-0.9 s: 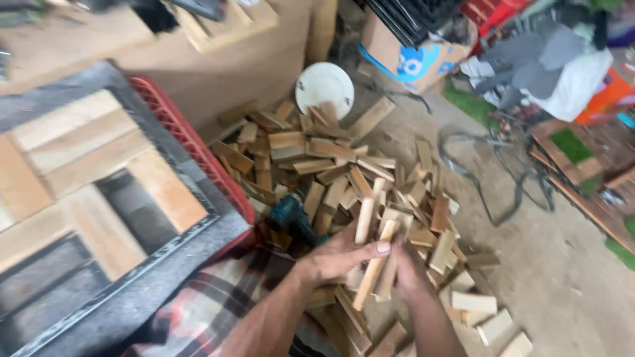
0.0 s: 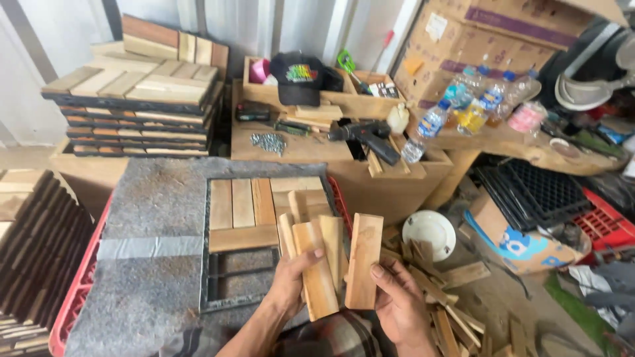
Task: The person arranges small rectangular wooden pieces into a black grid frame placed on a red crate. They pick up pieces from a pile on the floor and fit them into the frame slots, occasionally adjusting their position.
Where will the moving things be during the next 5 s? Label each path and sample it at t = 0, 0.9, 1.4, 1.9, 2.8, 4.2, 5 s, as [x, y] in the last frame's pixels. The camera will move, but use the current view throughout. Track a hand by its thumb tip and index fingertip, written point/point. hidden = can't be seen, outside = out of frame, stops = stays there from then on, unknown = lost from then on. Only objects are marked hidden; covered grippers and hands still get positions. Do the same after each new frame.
bunch of wooden slats: [312, 266] [246, 239] [249, 241] [244, 245] [181, 253] [156, 253] [159, 255]
light brown wooden slat: [364, 261] [311, 247] [312, 247] [308, 245] [299, 233] hidden hidden
yellowish wooden slat: [331, 248] [260, 218] [262, 219] [256, 226] [259, 249] [245, 256] [224, 259]
left hand: [323, 252]/[326, 240] [251, 225]/[243, 222] [254, 226]/[246, 227] [249, 232]/[242, 232] [191, 235]/[171, 236] [174, 237]/[137, 238] [177, 237]/[140, 241]
right hand: [377, 268]/[372, 260] [311, 282]/[319, 251] [320, 278]/[310, 257] [317, 280]/[300, 258] [267, 276]/[273, 252] [233, 263]/[249, 248] [230, 271]/[207, 259]

